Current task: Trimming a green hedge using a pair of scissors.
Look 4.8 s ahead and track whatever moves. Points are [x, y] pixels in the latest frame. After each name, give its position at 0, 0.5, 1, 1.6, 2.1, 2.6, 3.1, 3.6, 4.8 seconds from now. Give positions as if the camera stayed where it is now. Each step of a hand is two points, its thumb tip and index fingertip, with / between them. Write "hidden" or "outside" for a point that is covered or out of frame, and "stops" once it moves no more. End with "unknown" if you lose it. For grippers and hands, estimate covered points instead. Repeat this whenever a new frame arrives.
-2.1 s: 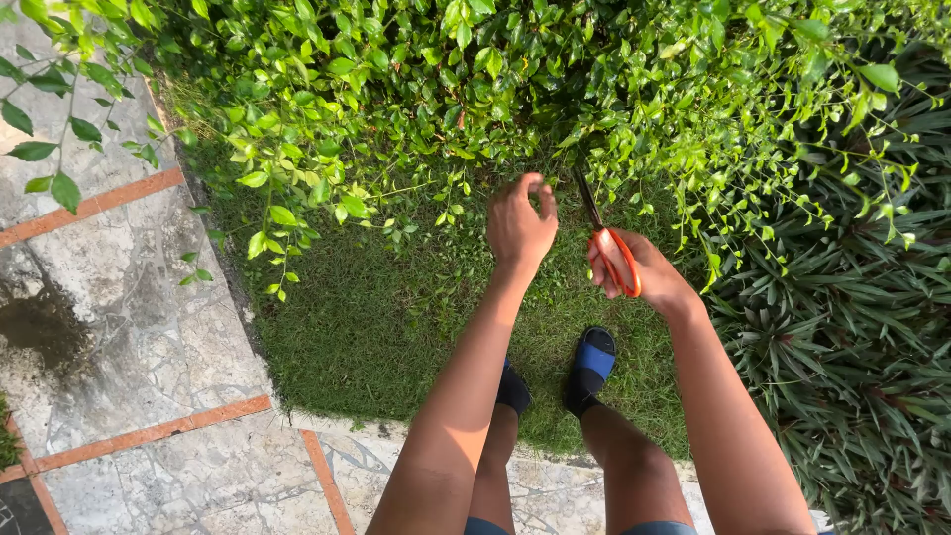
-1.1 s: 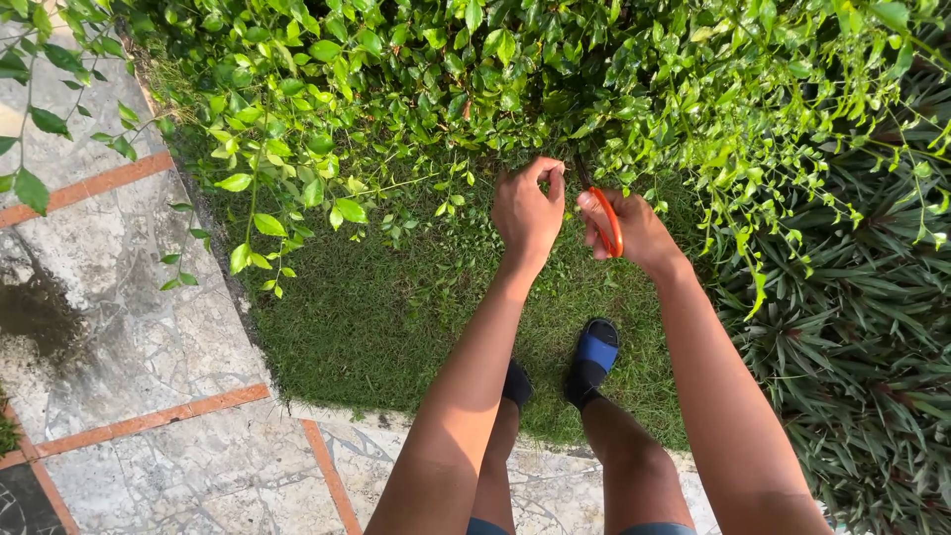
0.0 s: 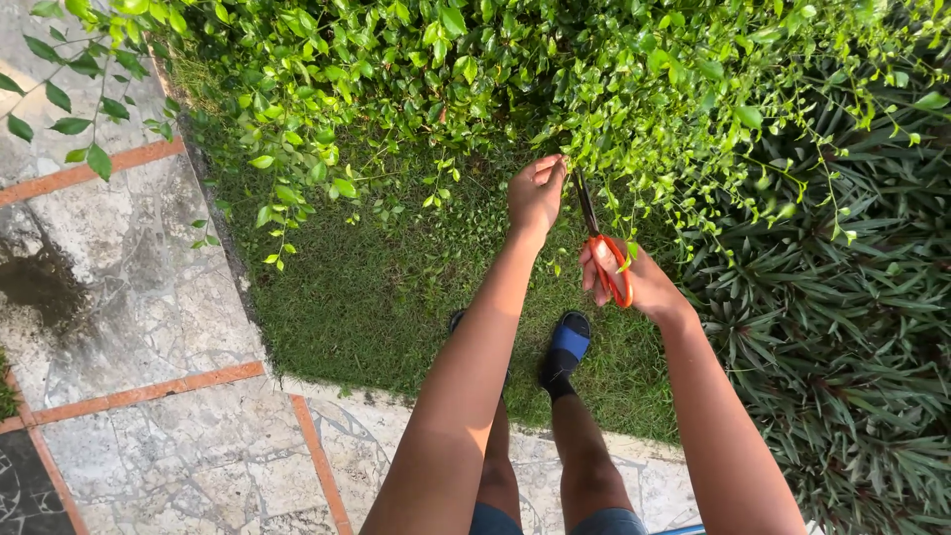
orange-handled scissors: [599, 244] [601, 237] [588, 233] [567, 216] [563, 211] [559, 200] [581, 240] [606, 247] [562, 234]
left hand: [563, 165]/[561, 159] [575, 158]/[570, 156] [536, 197]/[535, 197] [525, 210]/[526, 212] [524, 210]/[524, 210] [525, 211]/[524, 213] [526, 218]/[524, 225] [548, 198]/[548, 190] [509, 196]/[503, 192]
right hand: [598, 245]/[582, 264] [603, 238]/[586, 258] [585, 238]/[577, 257] [566, 214]/[560, 240] [559, 211]/[557, 238] [555, 202]/[560, 228] [579, 247]/[575, 264] [605, 246]/[590, 268] [563, 234]/[556, 262]

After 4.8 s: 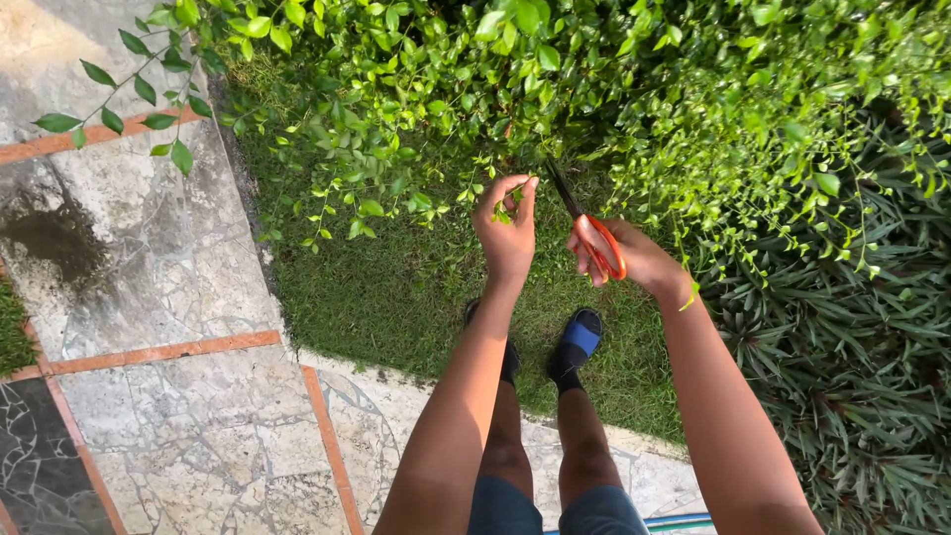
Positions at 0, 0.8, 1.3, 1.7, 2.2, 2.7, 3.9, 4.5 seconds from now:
orange-handled scissors: [582, 223] [568, 191] [580, 214] [596, 239] [589, 248] [587, 243] [601, 218] [612, 225]
left hand: [533, 181]/[529, 176] [529, 195]/[526, 187] [517, 200]/[516, 206] [523, 219]/[508, 217] [526, 228]/[520, 227] [543, 145]/[529, 136] [572, 128]/[572, 148] [560, 136]/[565, 131]
right hand: [584, 223]/[572, 251] [568, 186]/[561, 221] [590, 205]/[567, 241] [607, 235]/[581, 267] [596, 244]/[574, 276] [597, 242]/[562, 273] [607, 218]/[571, 237] [624, 224]/[583, 248]

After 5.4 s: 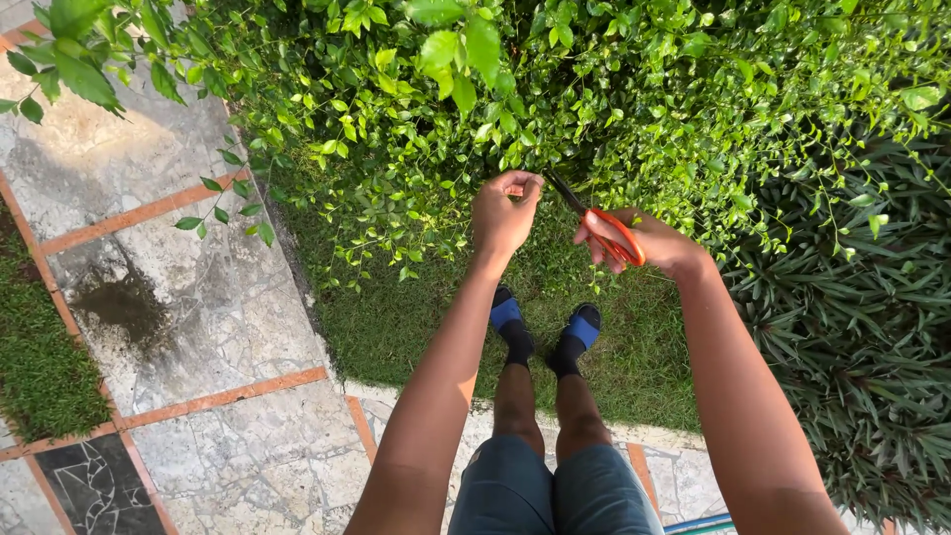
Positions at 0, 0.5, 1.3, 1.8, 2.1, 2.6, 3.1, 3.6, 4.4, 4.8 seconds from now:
orange-handled scissors: [591, 218] [582, 200] [623, 253] [635, 235] [635, 226] [628, 223] [626, 197] [624, 178] [629, 203] [621, 184]
left hand: [536, 181]/[537, 184] [535, 183]/[535, 187] [553, 189]/[554, 188] [584, 130]/[577, 137] [583, 130]/[580, 131] [564, 148]/[564, 147] [570, 152]/[573, 153] [570, 158]/[574, 157] [576, 133]/[555, 110] [562, 124]/[558, 112]
right hand: [590, 216]/[580, 246] [581, 206]/[584, 233] [640, 257]/[601, 275] [658, 245]/[606, 256] [656, 236]/[606, 247] [628, 229]/[608, 250] [619, 190]/[606, 216] [626, 186]/[613, 203] [646, 192]/[611, 238] [634, 165]/[600, 221]

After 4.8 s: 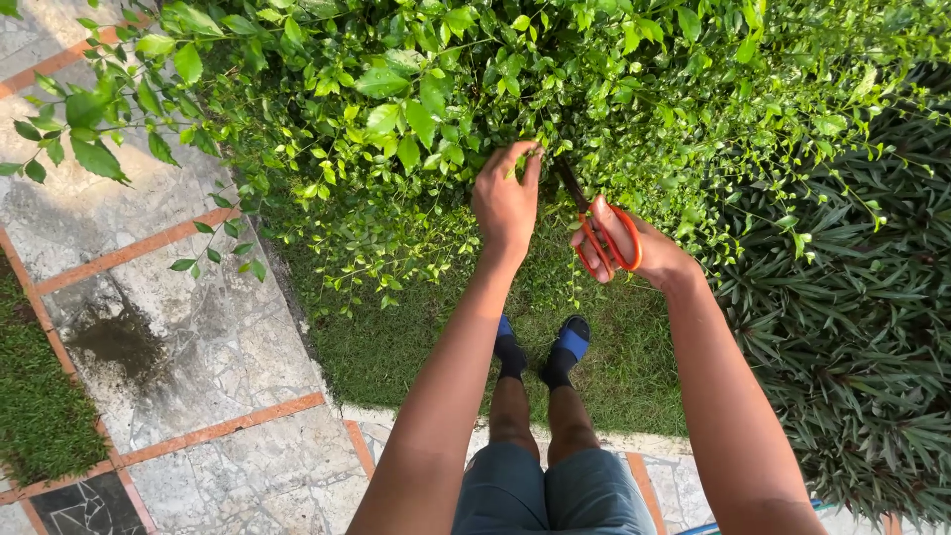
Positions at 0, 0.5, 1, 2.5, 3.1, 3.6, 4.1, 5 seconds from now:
orange-handled scissors: [591, 213] [586, 212] [588, 211] [586, 221] [616, 260] [610, 237] [593, 211] [598, 209]
left hand: [535, 157]/[530, 146] [542, 150]/[532, 143] [543, 163]/[537, 152] [509, 197]/[514, 201] [525, 222]/[526, 199] [549, 169]/[548, 169] [538, 171]/[538, 168] [545, 183]/[543, 180]
right hand: [601, 195]/[575, 246] [600, 193]/[581, 248] [600, 196]/[577, 245] [604, 217]/[574, 248] [623, 265]/[606, 285] [608, 241]/[600, 264] [596, 206]/[583, 242] [597, 213]/[591, 237]

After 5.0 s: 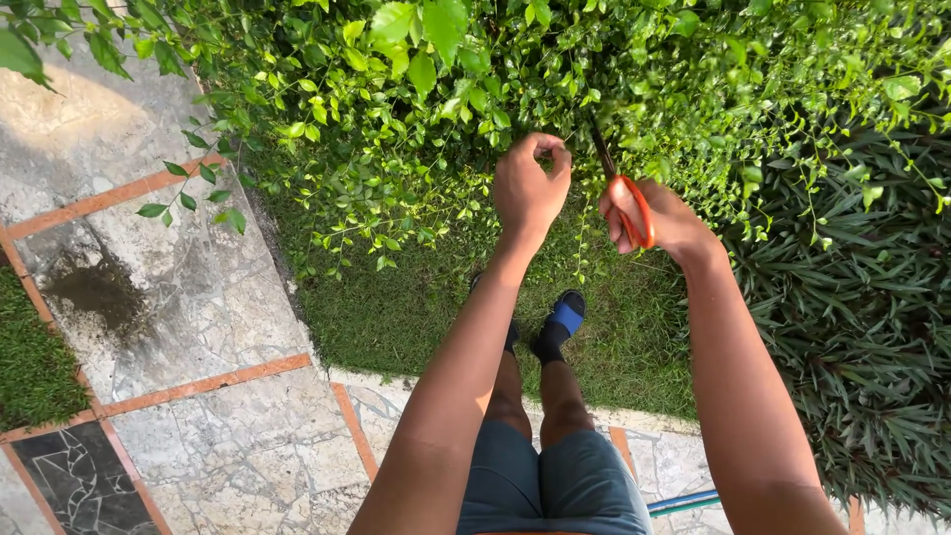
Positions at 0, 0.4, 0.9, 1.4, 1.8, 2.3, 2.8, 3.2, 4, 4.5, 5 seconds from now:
orange-handled scissors: [617, 183] [642, 213] [629, 216] [615, 192] [616, 191] [624, 218] [625, 215] [617, 209] [605, 190] [604, 228] [598, 172]
left hand: [560, 152]/[557, 148] [600, 150]/[581, 161] [567, 148]/[566, 157] [562, 155]/[563, 165] [561, 158]/[562, 168] [551, 208]/[546, 211] [554, 115]/[550, 123] [557, 113]/[558, 125] [553, 130]/[552, 145] stops
right hand: [617, 187]/[605, 214] [652, 216]/[623, 240] [626, 220]/[613, 245] [611, 187]/[597, 217] [610, 191]/[611, 225] [640, 217]/[606, 247] [637, 214]/[605, 244] [627, 207]/[597, 239] [605, 185]/[596, 228] [603, 229]/[599, 262] [606, 179]/[578, 194]

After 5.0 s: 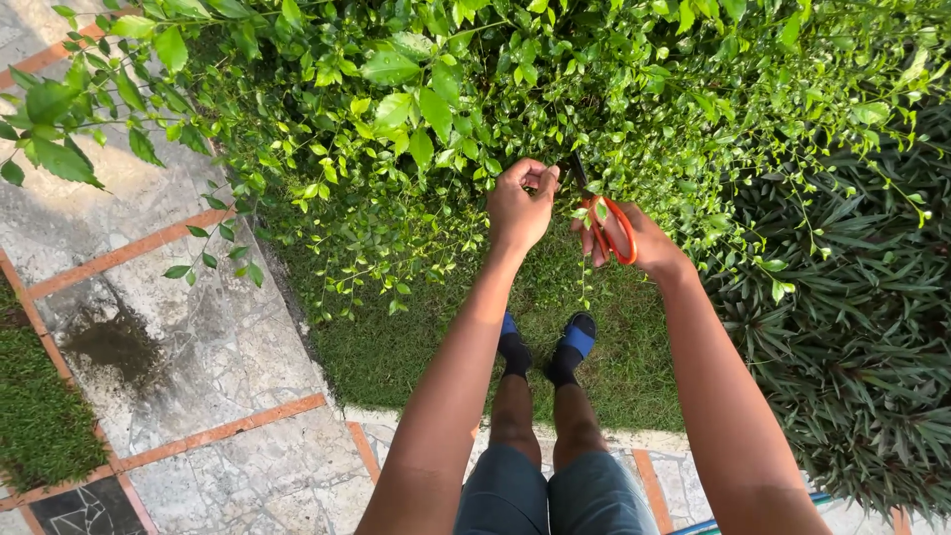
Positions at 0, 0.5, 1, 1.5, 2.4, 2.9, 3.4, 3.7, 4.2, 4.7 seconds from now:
orange-handled scissors: [596, 205] [596, 206] [600, 235] [616, 258] [592, 213] [584, 184] [583, 202] [603, 231] [610, 221] [608, 215]
left hand: [552, 170]/[552, 183] [551, 173]/[552, 185] [546, 204]/[547, 219] [551, 179]/[550, 182] [542, 160]/[543, 167] [543, 160]/[545, 163] [538, 166]/[539, 174] [530, 182]/[534, 208] [534, 148]/[534, 126] [540, 127]/[536, 113]
right hand: [604, 212]/[578, 226] [587, 198]/[582, 227] [614, 238]/[583, 261] [635, 265]/[593, 284] [593, 209]/[577, 246] [585, 170]/[566, 214] [585, 200]/[570, 233] [615, 230]/[586, 260] [621, 217]/[593, 249] [621, 214]/[591, 247]

